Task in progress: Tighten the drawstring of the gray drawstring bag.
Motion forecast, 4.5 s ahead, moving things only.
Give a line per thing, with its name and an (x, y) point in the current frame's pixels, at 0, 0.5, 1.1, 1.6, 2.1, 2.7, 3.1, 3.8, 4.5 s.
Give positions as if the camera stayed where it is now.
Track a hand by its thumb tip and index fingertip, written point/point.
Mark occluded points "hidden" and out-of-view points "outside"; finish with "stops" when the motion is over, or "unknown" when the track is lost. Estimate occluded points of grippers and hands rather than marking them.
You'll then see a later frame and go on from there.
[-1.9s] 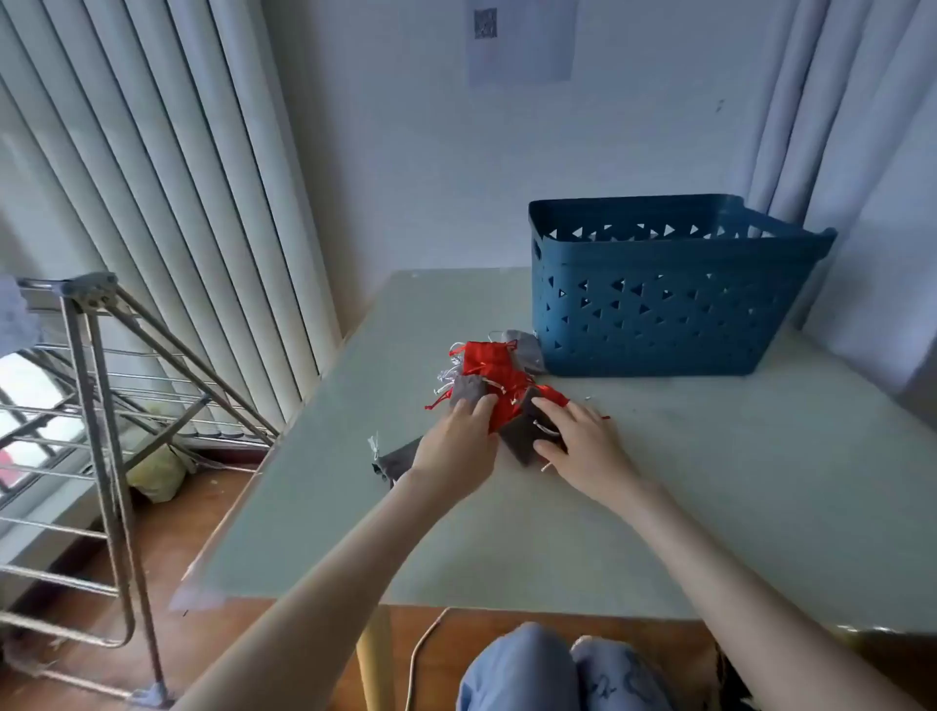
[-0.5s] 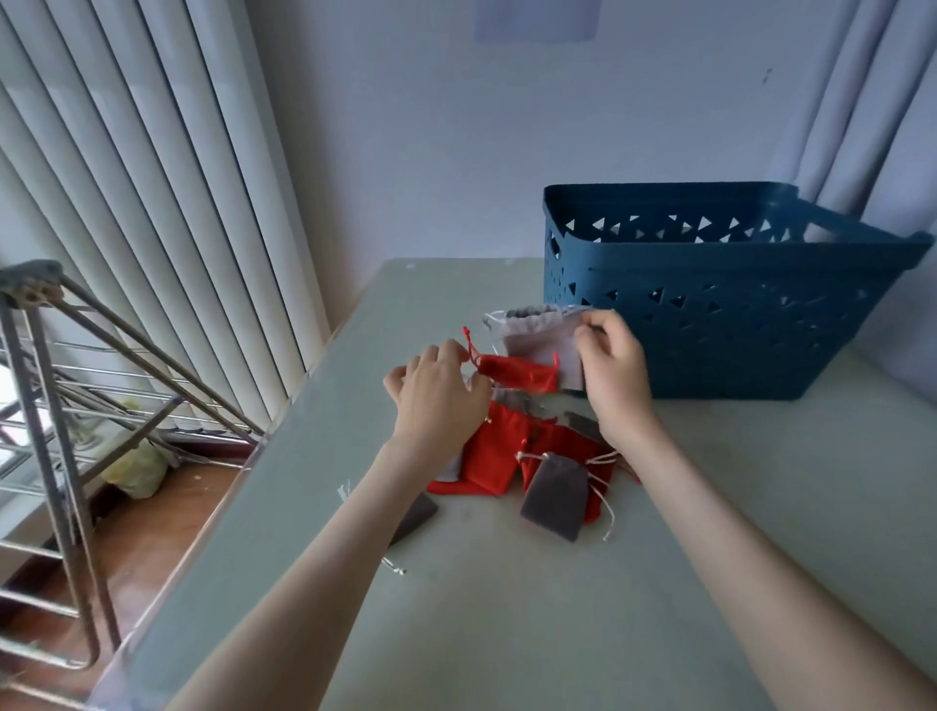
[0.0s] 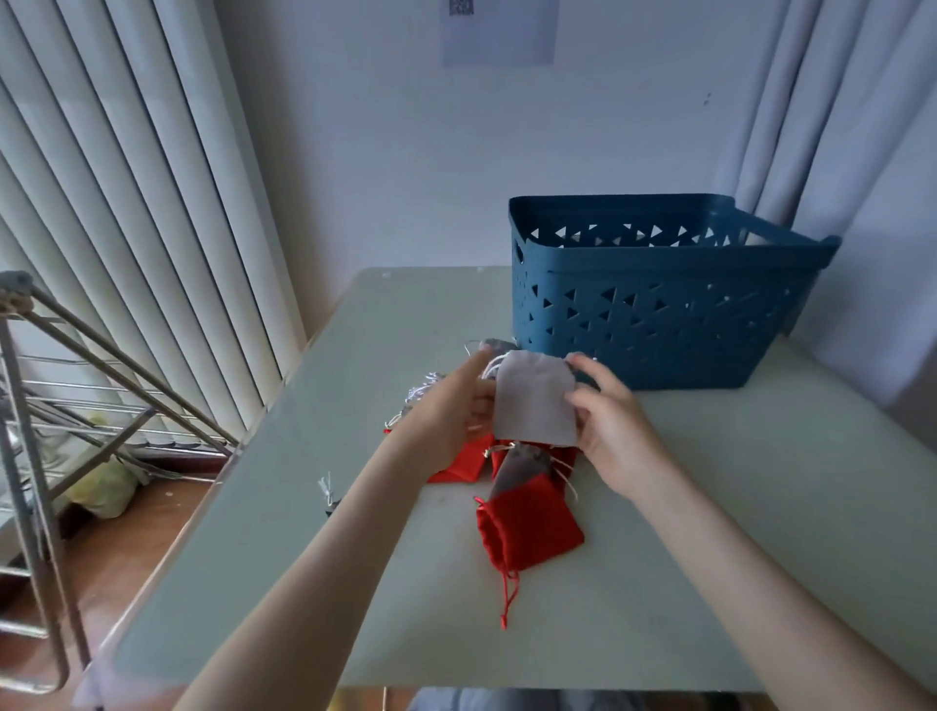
light gray drawstring bag: (534, 399) (532, 440) (524, 448) (534, 471) (540, 483) (540, 477) (557, 467) (549, 480) (508, 454)
left hand: (500, 349)/(519, 393) (499, 386)/(520, 390) (486, 385)/(507, 399) (487, 394)/(501, 402) (525, 405)/(523, 435) (504, 399)/(509, 427) (504, 384)/(513, 398) (512, 421)/(495, 423) (465, 407)/(474, 415)
right hand: (565, 394)/(557, 358) (553, 415)/(576, 396) (539, 389)/(543, 371) (565, 396)/(561, 383) (506, 424)/(509, 410) (531, 385)/(530, 394) (519, 413)/(502, 418) (523, 407)/(534, 430) (575, 391)/(571, 404)

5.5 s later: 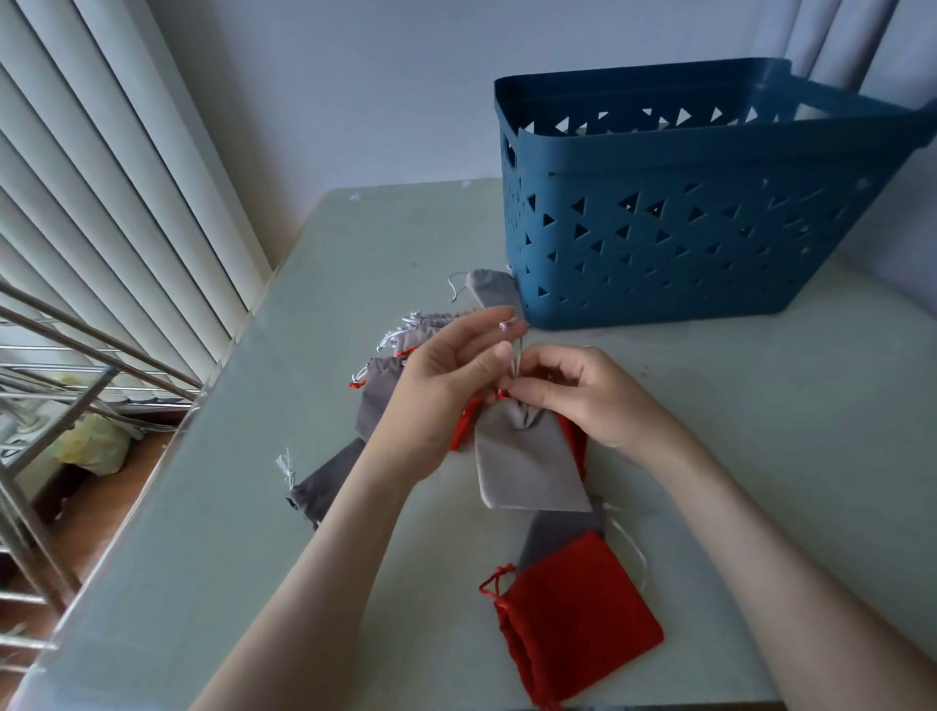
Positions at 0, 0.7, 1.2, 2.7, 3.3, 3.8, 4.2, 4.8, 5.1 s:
light gray drawstring bag: (529, 459) (539, 449) (557, 440) (543, 427) (537, 441) (536, 435) (527, 434) (534, 437) (518, 432)
left hand: (507, 347)/(515, 313) (508, 346)/(497, 387) (522, 372)/(537, 377) (498, 358)/(522, 364) (508, 373)/(520, 377) (499, 350)/(513, 374) (509, 341)/(513, 369) (498, 368)/(504, 352) (492, 358)/(496, 370)
right hand: (501, 387)/(507, 394) (509, 376)/(497, 359) (522, 344)/(528, 351) (531, 344)/(547, 376) (517, 374)/(512, 348) (511, 363)/(517, 343) (505, 357)/(499, 370) (511, 363)/(515, 372) (523, 343)/(516, 369)

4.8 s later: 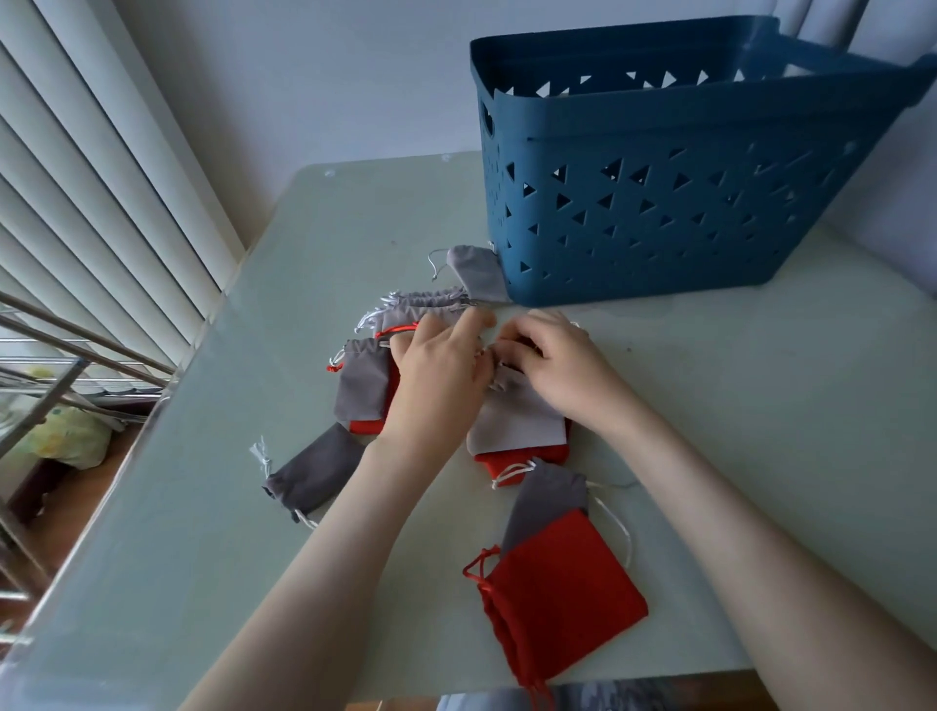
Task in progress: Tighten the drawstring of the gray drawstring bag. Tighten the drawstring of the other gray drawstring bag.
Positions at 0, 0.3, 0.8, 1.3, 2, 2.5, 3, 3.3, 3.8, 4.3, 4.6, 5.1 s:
light gray drawstring bag: (517, 416) (491, 411) (495, 406) (498, 399) (694, 494) (748, 517) (712, 452) stops
light gray drawstring bag: (410, 318) (410, 318) (410, 318) (410, 318) (410, 318) (410, 318) (420, 312) (416, 303) (432, 283) (493, 274) (513, 355) (477, 371)
left hand: (479, 347)/(485, 331) (473, 337)/(477, 349) (465, 331)/(474, 338) (458, 314)/(455, 319) (589, 596)/(594, 428) (581, 431)/(558, 373) (378, 317)/(374, 307) (388, 300)/(382, 289) (400, 251)/(395, 264) (398, 212)/(409, 234) (457, 291)/(498, 321) (429, 303)/(462, 335)
right hand: (493, 341)/(497, 351) (505, 320)/(497, 347) (498, 334)/(498, 335) (490, 329)/(499, 325) (649, 373)/(618, 342) (668, 371)/(650, 310) (471, 304)/(451, 276) (444, 309)/(441, 305) (470, 250)/(462, 247) (509, 180)/(506, 180) (532, 287)/(541, 289) (532, 313)/(512, 319)

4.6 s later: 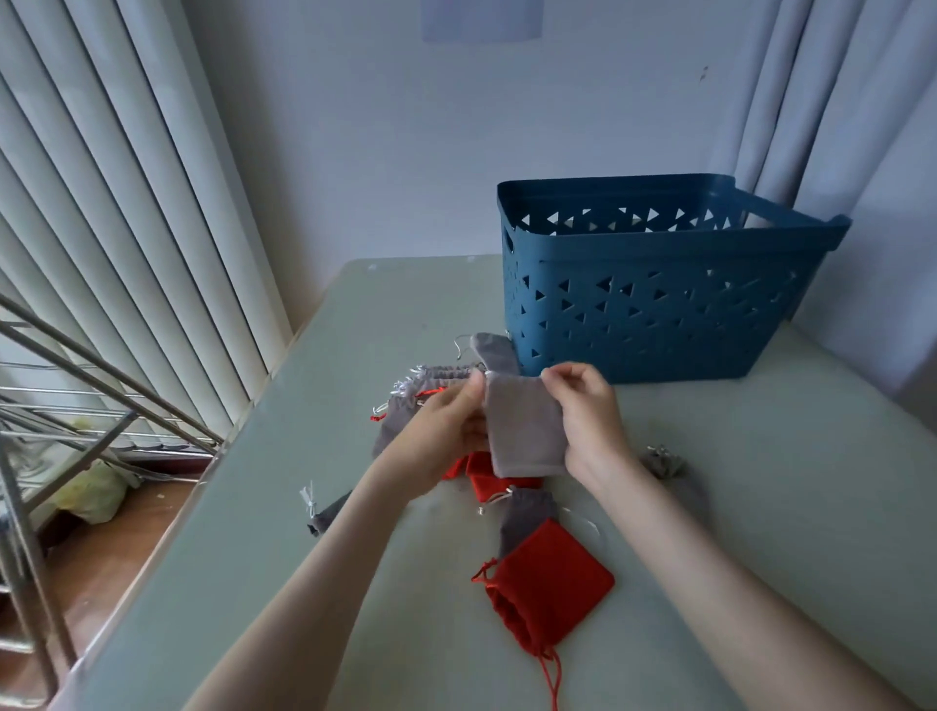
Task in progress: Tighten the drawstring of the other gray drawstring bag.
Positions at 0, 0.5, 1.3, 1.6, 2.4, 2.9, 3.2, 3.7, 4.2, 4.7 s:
light gray drawstring bag: (524, 422) (495, 436) (481, 427) (521, 473) (528, 476) (502, 475) (525, 464) (530, 476) (526, 480) (513, 428)
left hand: (482, 370)/(512, 396) (456, 379)/(482, 406) (433, 359)/(443, 375) (496, 410)/(509, 416) (495, 406)/(518, 435) (482, 388)/(485, 417) (485, 395)/(489, 413) (497, 411)/(484, 412) (476, 414)/(465, 419) (435, 396)/(443, 400)
right hand: (541, 370)/(548, 372) (540, 392)/(524, 395) (566, 369)/(565, 369) (556, 380)/(550, 380) (506, 402)/(497, 395) (484, 436)/(482, 399) (519, 411)/(509, 386) (522, 394)/(505, 399) (507, 413)/(484, 407) (561, 387)/(555, 399)

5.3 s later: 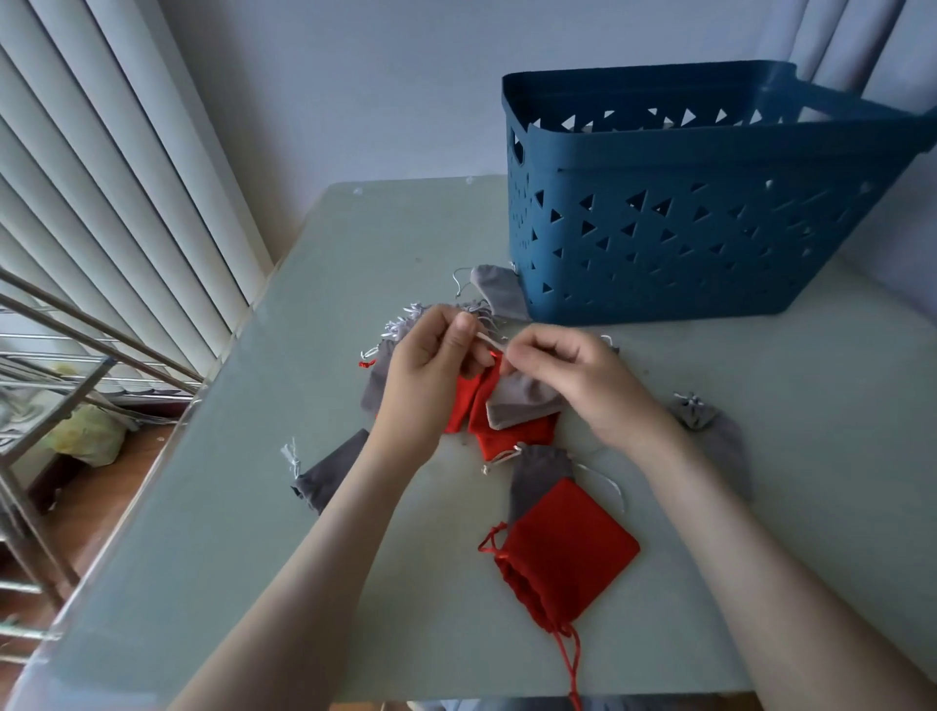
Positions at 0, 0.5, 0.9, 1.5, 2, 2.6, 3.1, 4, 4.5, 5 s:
light gray drawstring bag: (523, 396) (517, 426) (515, 421) (503, 428) (500, 424) (503, 424) (516, 421) (496, 421) (495, 425) (499, 430)
left hand: (467, 315)/(482, 337) (508, 350)/(509, 357) (511, 350)/(512, 362) (529, 359)/(528, 385) (515, 358)/(530, 378) (490, 336)/(489, 351) (516, 366)/(518, 380) (503, 349)/(515, 345) (493, 350)/(517, 360) (505, 346)/(518, 366)
right hand: (502, 352)/(503, 371) (496, 367)/(498, 370) (504, 352)/(502, 344) (505, 352)/(511, 354) (510, 349)/(505, 349) (504, 357)/(502, 338) (512, 347)/(502, 346) (510, 358)/(508, 382) (498, 359)/(488, 364) (509, 353)/(507, 350)

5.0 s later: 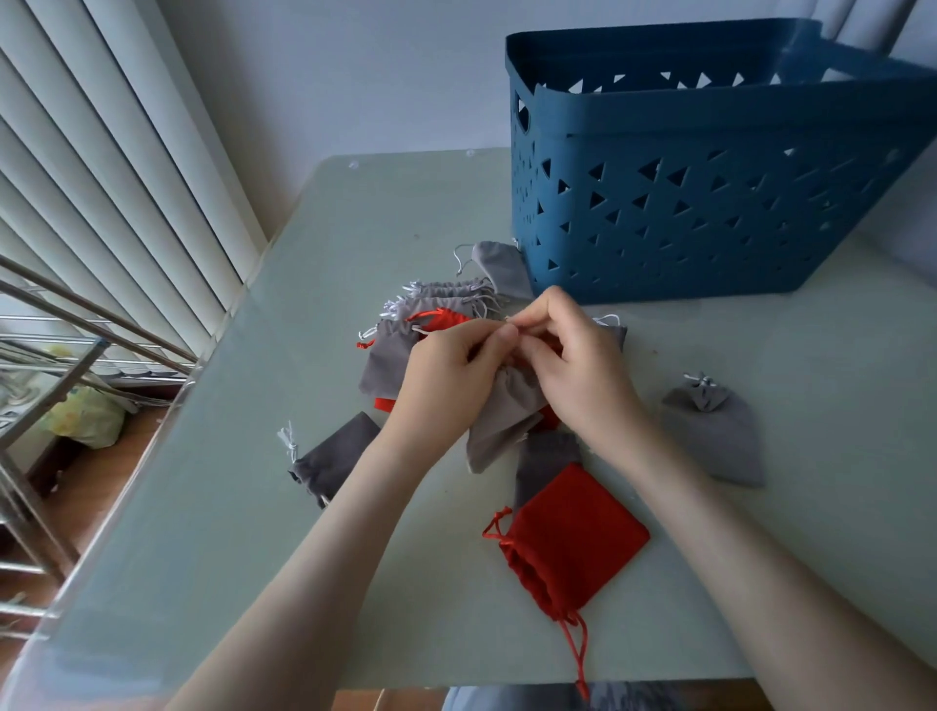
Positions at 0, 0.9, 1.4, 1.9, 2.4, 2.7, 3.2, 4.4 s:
light gray drawstring bag: (504, 413) (522, 403) (540, 414) (528, 414) (546, 410) (535, 406) (553, 367) (696, 419)
left hand: (510, 325)/(523, 346) (505, 315)/(524, 326) (514, 339)/(523, 336) (506, 346)/(508, 348) (502, 333)/(518, 347) (498, 328)/(515, 339) (492, 317)/(486, 330) (656, 367)/(648, 389)
right hand: (514, 332)/(512, 330) (512, 337)/(488, 339) (526, 348)/(508, 360) (510, 352)/(510, 359) (525, 331)/(501, 338) (515, 327)/(516, 326) (558, 308)/(562, 323) (715, 405)/(719, 384)

